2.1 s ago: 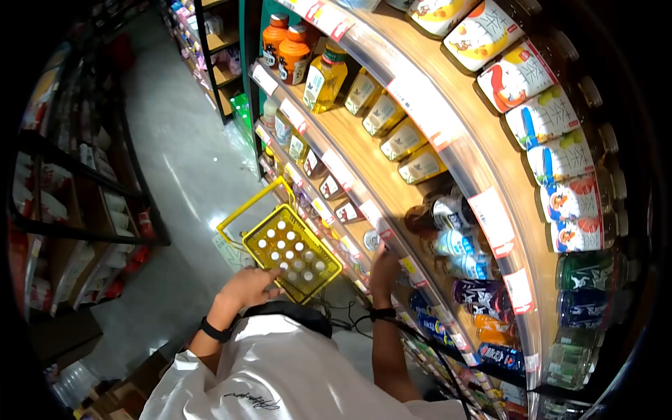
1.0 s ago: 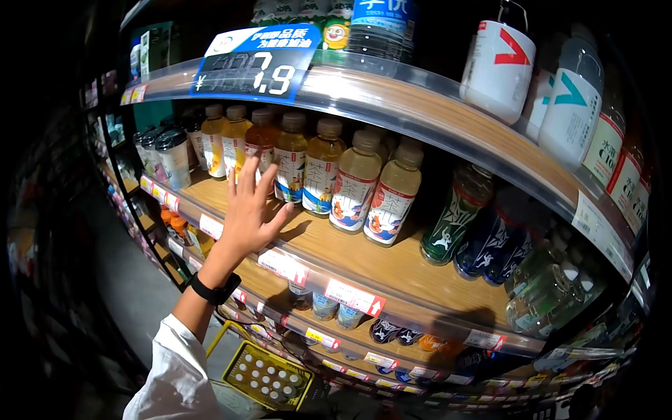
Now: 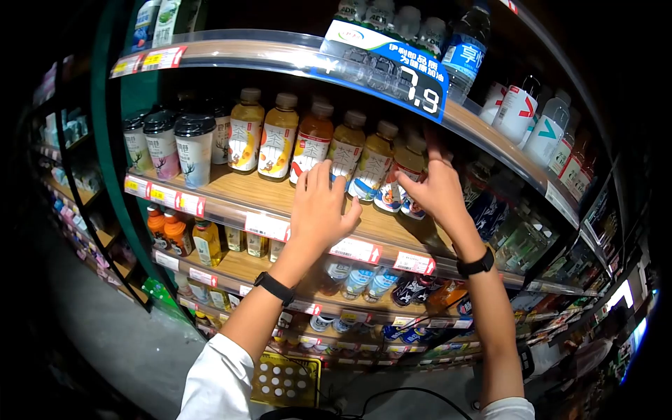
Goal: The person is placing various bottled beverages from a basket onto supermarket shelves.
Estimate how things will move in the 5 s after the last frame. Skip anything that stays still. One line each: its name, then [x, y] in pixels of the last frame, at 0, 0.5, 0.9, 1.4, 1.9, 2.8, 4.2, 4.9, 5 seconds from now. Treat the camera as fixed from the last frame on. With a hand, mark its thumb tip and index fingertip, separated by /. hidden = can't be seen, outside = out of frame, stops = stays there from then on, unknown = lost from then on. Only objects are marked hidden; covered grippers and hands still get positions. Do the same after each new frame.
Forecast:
pale tea bottle with red and white label: [399, 175] [402, 185] [391, 193] [371, 181] [374, 186] [398, 185] [406, 169] stops
pale tea bottle with red and white label: [416, 205] [416, 205] [416, 205] [416, 205] [416, 205] [416, 205] [430, 191] [439, 238] [428, 246]
left hand: [354, 195]/[339, 175] [359, 199]/[341, 169] [368, 225]/[361, 174] [362, 226]/[348, 189] [361, 219]/[348, 180] [359, 204]/[351, 192] [356, 206]/[342, 212] [433, 285]/[417, 234] [430, 282]/[421, 246]
right hand: [400, 172]/[428, 126] [397, 182]/[425, 148] [374, 202]/[414, 154] [361, 187]/[376, 114] [374, 204]/[381, 143] [401, 189]/[419, 146] [428, 192]/[455, 158] [441, 255]/[499, 187] [449, 255]/[495, 186]

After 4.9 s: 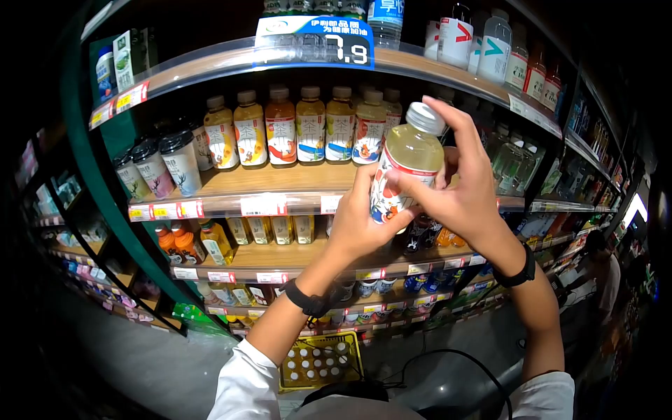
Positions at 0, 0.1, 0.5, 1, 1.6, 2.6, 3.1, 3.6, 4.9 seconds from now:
pale tea bottle with red and white label: [406, 168] [398, 178] [379, 160] [388, 124] [399, 135] [394, 137] [396, 136] [390, 132] [402, 144]
left hand: [413, 211]/[385, 169] [406, 207]/[391, 179] [393, 169]/[386, 162] [412, 143]/[379, 129] [413, 157]/[388, 136] [401, 154]/[384, 136] [404, 155]/[388, 148] [399, 152]/[378, 167] [455, 127]/[454, 103]
right hand: [397, 173]/[426, 98] [403, 171]/[428, 101] [406, 189]/[405, 171] [423, 192]/[430, 170] [420, 198]/[428, 177] [423, 197]/[431, 178] [424, 198]/[432, 178] [424, 196]/[433, 179] [427, 197]/[432, 185]

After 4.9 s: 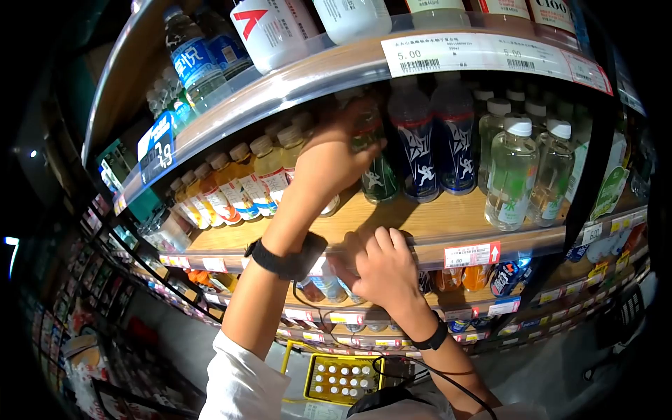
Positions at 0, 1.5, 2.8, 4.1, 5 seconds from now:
green sports drink bottle: [373, 152] [277, 402] [348, 369] [359, 245] [376, 162]
left hand: [380, 139]/[369, 100] [265, 411]/[225, 386] [332, 384]/[313, 359] [248, 234]/[241, 229] [246, 243]/[246, 240]
right hand: [338, 259]/[358, 238] outside/[304, 410] [343, 399]/[342, 366] [318, 245]/[317, 193] [347, 201]/[385, 153]

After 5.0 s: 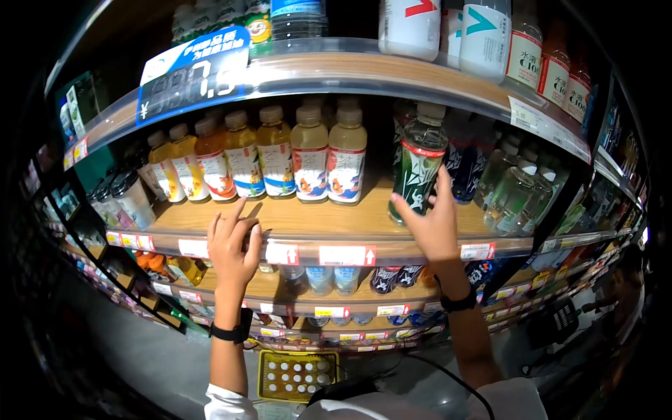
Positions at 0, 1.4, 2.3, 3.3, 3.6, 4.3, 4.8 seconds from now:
green sports drink bottle: [418, 165] [407, 154] stops
blue sports drink bottle: [454, 152] [454, 152] [445, 159] [446, 163] [448, 163] [442, 161] [439, 161]
left hand: [256, 225]/[254, 221] [257, 225]/[254, 222] [256, 224]/[254, 223] [256, 226]/[255, 225] [257, 226]/[255, 226] [276, 237]/[278, 225] [357, 216]/[349, 191]
right hand: [396, 194]/[433, 160] [400, 208]/[404, 189] [426, 191]/[461, 174] [433, 186]/[460, 180] [434, 188]/[460, 179] [435, 191]/[467, 170] [439, 193]/[468, 173]

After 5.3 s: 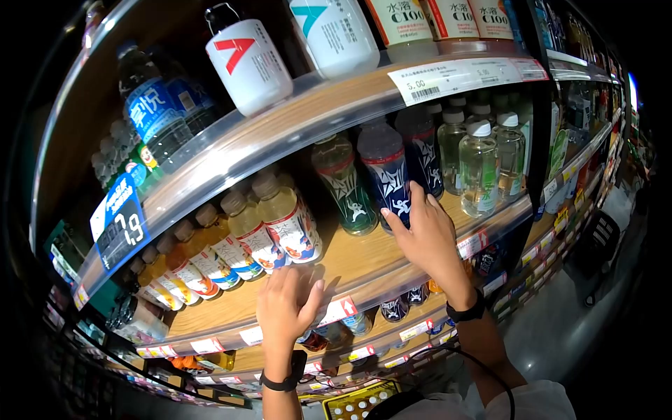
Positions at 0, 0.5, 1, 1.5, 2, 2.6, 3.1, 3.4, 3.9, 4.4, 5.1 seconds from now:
clear water bottle with green label: [478, 168] [478, 168] [478, 168] [477, 166] [479, 181] [515, 207] [422, 362] [389, 390] [421, 388] [498, 178] [479, 167]
left hand: [317, 281]/[305, 273] [321, 281]/[307, 274] [317, 279]/[307, 275] [315, 281]/[306, 274] [307, 281]/[301, 276] [356, 355]/[342, 341] [395, 390]/[405, 365] [359, 401]/[380, 374] outside/[389, 398] outside outside/[346, 405]
right hand: [387, 208]/[414, 182] [392, 208]/[410, 197] [402, 206]/[406, 204] [462, 181]/[501, 150] [461, 200]/[498, 160] [476, 222]/[518, 187] [418, 386]/[428, 333] outside/[401, 369] [410, 417]/[423, 367] [477, 186]/[513, 154] [460, 174]/[501, 153]

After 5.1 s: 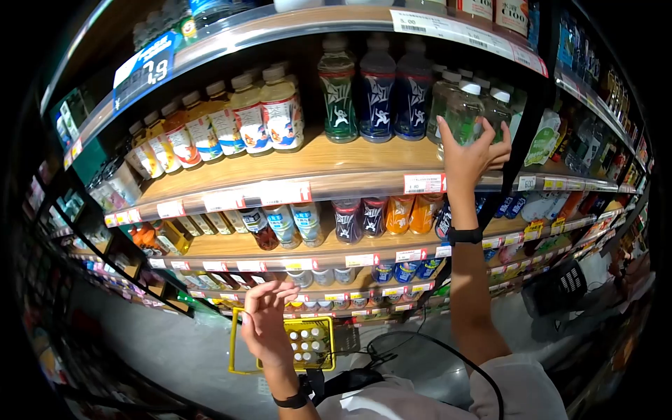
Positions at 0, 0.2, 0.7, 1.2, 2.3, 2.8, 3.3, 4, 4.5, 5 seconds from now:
clear water bottle with green label: [496, 118] [496, 118] [493, 125] [498, 129] [348, 297] [340, 300] [339, 304] [434, 241] [518, 144] [502, 131]
left hand: [236, 308]/[272, 282] [260, 298]/[296, 276] [249, 314]/[292, 295] [209, 331]/[246, 316] [352, 316]/[336, 279] [308, 294]/[338, 291] [317, 304]/[338, 289] [372, 313]/[374, 268] [324, 173]/[311, 150] [331, 165]/[323, 157]
right hand: [441, 119]/[484, 118] [442, 119]/[480, 119] [482, 123]/[504, 133] [489, 125]/[510, 132] [342, 302]/[358, 277] [343, 312]/[353, 293] [333, 331]/[347, 295] [406, 259]/[433, 234] [497, 138]/[528, 136] [478, 131]/[514, 123]

